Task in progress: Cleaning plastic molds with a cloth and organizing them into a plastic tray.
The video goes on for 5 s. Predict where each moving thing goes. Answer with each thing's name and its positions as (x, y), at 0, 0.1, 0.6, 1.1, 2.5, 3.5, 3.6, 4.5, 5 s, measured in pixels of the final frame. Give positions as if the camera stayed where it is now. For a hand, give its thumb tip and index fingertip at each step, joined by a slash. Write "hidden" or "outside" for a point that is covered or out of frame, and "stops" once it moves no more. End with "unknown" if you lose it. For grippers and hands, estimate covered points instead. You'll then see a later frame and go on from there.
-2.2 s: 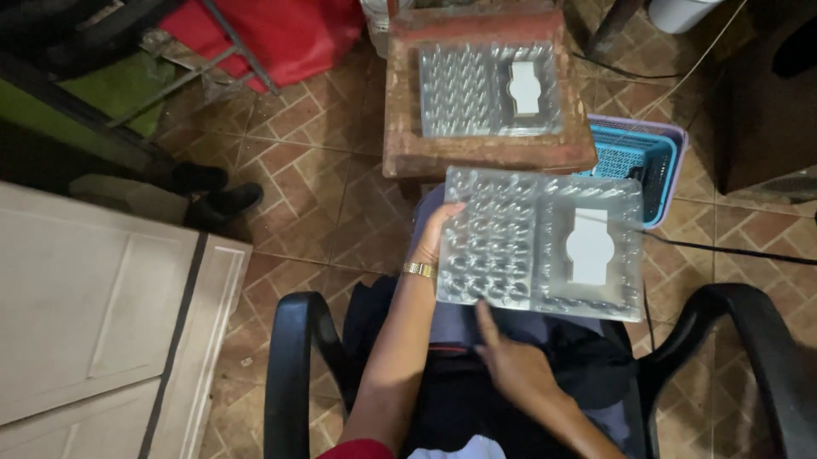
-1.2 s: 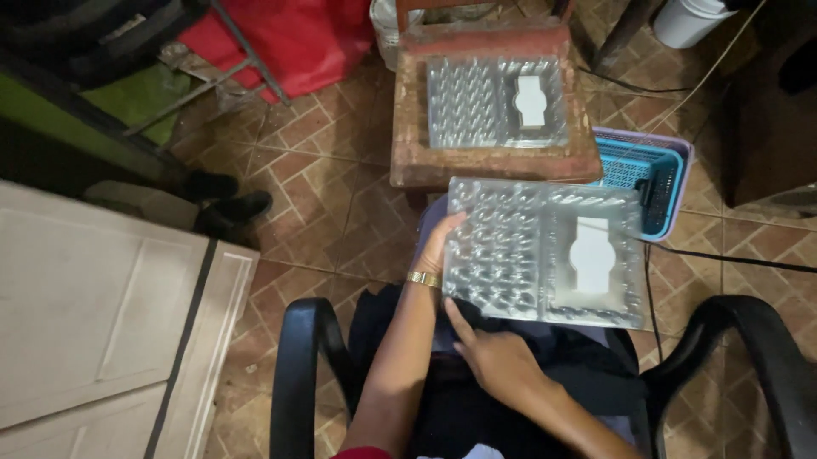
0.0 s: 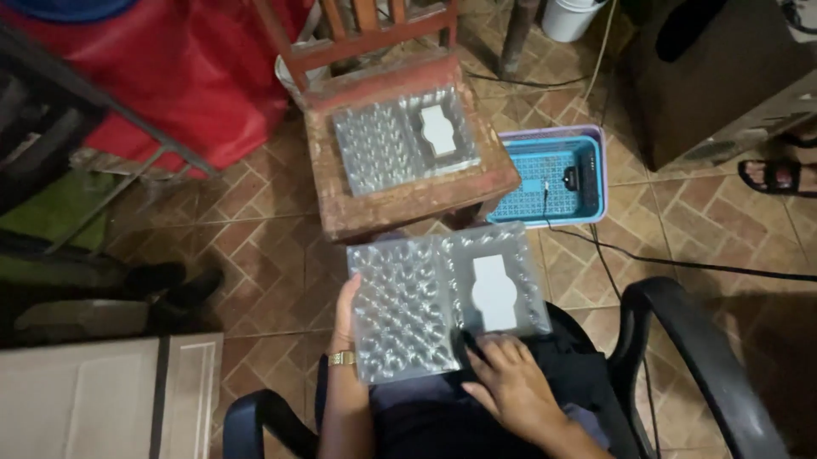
open clear plastic egg tray with white label: (447, 302) (449, 301) (444, 303) (442, 302) (441, 303) (435, 327) (438, 328) (434, 318) (433, 321)
black cloth: (555, 363) (560, 362) (522, 310) (510, 287) (493, 269) (537, 343) (554, 340) (534, 305) (531, 305)
left hand: (363, 275)/(384, 273) (365, 278)/(381, 276) (366, 277)/(379, 281) (368, 277)/(375, 283) (366, 278)/(380, 281) (339, 300)/(312, 276) (338, 292)/(312, 261) (529, 376)/(522, 358) (531, 376)/(525, 350)
right hand: (463, 385)/(464, 350) (476, 388)/(471, 356) (471, 317)/(474, 286) (462, 288)/(464, 264) (483, 285)/(482, 262) (544, 339)/(534, 328) (564, 324)/(559, 310) (531, 306)/(519, 294) (533, 310)/(518, 300)

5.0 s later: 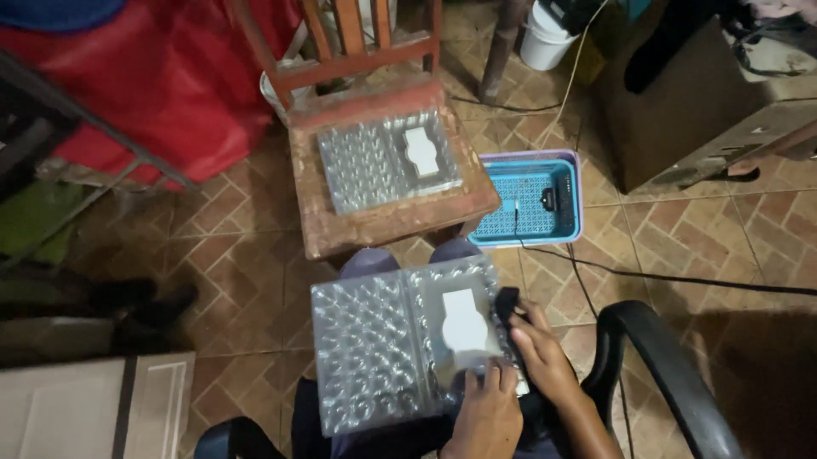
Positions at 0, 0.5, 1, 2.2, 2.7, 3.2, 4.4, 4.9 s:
open clear plastic egg tray with white label: (416, 342) (417, 349) (422, 348) (434, 333) (436, 333) (437, 334) (433, 335) (431, 338)
black cloth: (513, 325) (515, 310) (500, 297) (535, 320) (519, 294) (520, 295) (534, 343) (536, 348)
left hand: (514, 397)/(508, 371) (513, 402)/(510, 367) (515, 397)/(512, 365) (518, 403)/(521, 371) (520, 406)/(519, 376) (526, 407)/(522, 381) (523, 397)/(518, 372) (495, 367)/(515, 345)
right hand: (516, 331)/(501, 320) (497, 268)/(488, 274) (451, 269)/(442, 271) (505, 259)/(508, 266) (474, 234)/(472, 238) (488, 273)/(472, 261) (533, 352)/(529, 328) (531, 367)/(526, 349)

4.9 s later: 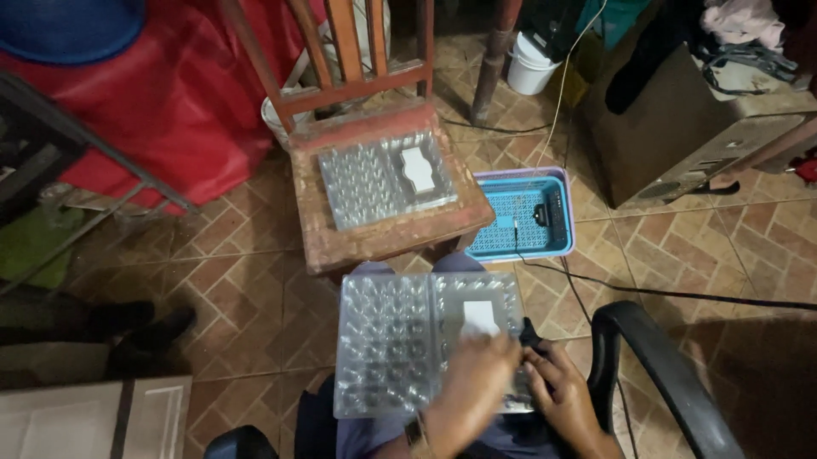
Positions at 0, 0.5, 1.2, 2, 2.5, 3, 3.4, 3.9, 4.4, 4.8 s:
black cloth: (532, 347) (529, 355) (547, 385) (525, 400) (546, 364) (542, 360) (542, 360) hidden hidden hidden
left hand: (494, 370)/(512, 347) (459, 294)/(475, 277) (447, 291)/(473, 276) (442, 286)/(466, 270) (457, 294)/(461, 258) (346, 310)/(328, 290) (349, 312)/(329, 293) (351, 311)/(356, 299) (538, 381)/(507, 343) (521, 373)/(502, 336)
right hand: (529, 370)/(524, 352) (531, 381)/(524, 359) (527, 439)/(520, 418) (487, 430)/(476, 406) (549, 367)/(542, 359) (520, 357)/(528, 344) (534, 349)/(529, 334) (530, 349)/(527, 354) (531, 353)/(526, 348) (519, 352)/(511, 348)

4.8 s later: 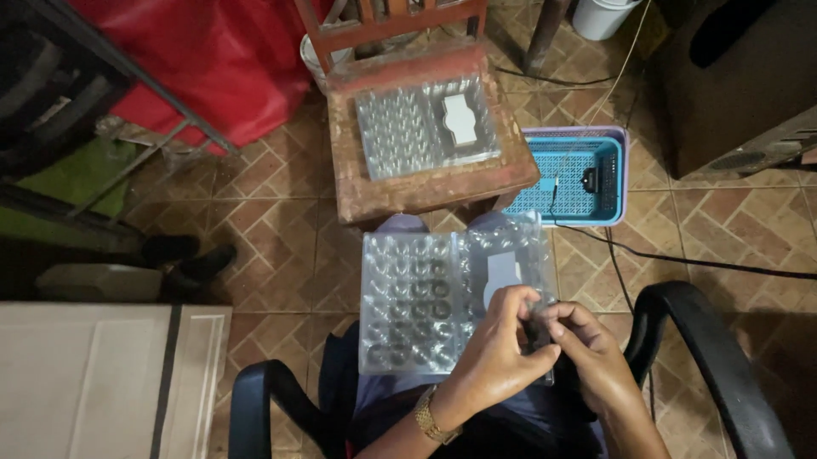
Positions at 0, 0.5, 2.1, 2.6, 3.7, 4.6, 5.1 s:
open clear plastic egg tray with white label: (457, 302) (452, 302) (425, 330) stops
black cloth: hidden hidden hidden (481, 290) (502, 282) (504, 279) (492, 281)
left hand: (554, 346)/(537, 305) (549, 351)/(529, 307) (403, 315)/(357, 262) (384, 295)/(363, 259) (375, 288)/(367, 262) stops

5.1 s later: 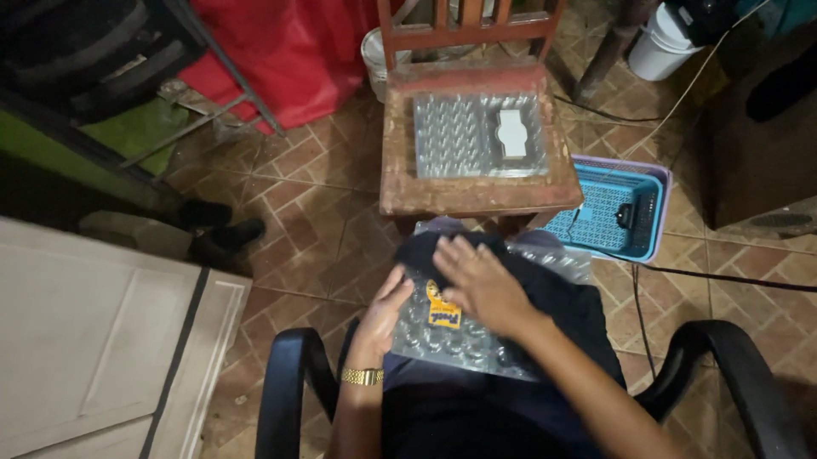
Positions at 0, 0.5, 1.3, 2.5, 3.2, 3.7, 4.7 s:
clear plastic egg carton with yellow label: (443, 300) (445, 299) (441, 297) (443, 295) (510, 254) (448, 250) (458, 279)
black cloth: (536, 293) (534, 298) (533, 305) (571, 322) (585, 332) (549, 323) (562, 304)
left hand: (413, 278)/(401, 259) (421, 282)/(413, 259) (413, 282)/(409, 256) (412, 289)/(411, 258) (444, 285)/(448, 256) (411, 265)/(403, 243) (427, 262)/(408, 248)
right hand: (443, 299)/(432, 260) (446, 310)/(434, 271) (434, 327)/(421, 292) (488, 261)/(492, 255) (564, 263)/(573, 244) (558, 303)/(556, 298) (476, 287)/(485, 269)

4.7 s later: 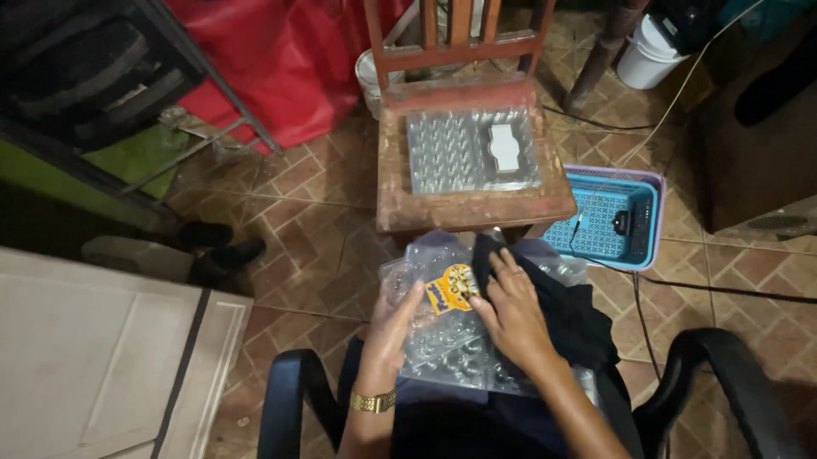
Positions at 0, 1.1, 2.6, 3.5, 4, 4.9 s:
clear plastic egg carton with yellow label: (453, 293) (450, 294) (433, 301) (461, 304) (454, 306) (456, 295)
black cloth: (559, 312) (553, 298) (528, 282) (554, 291) (554, 284) (483, 316)
left hand: (421, 278)/(403, 263) (397, 273)/(406, 266) (403, 274)/(396, 264) (401, 279)/(419, 276) (389, 278)/(406, 272) (405, 279)/(417, 264)
right hand: (472, 300)/(481, 281) (467, 304)/(477, 266) (419, 290)/(412, 277) (515, 336)/(521, 292) (550, 329)/(550, 309) (480, 317)/(481, 307)

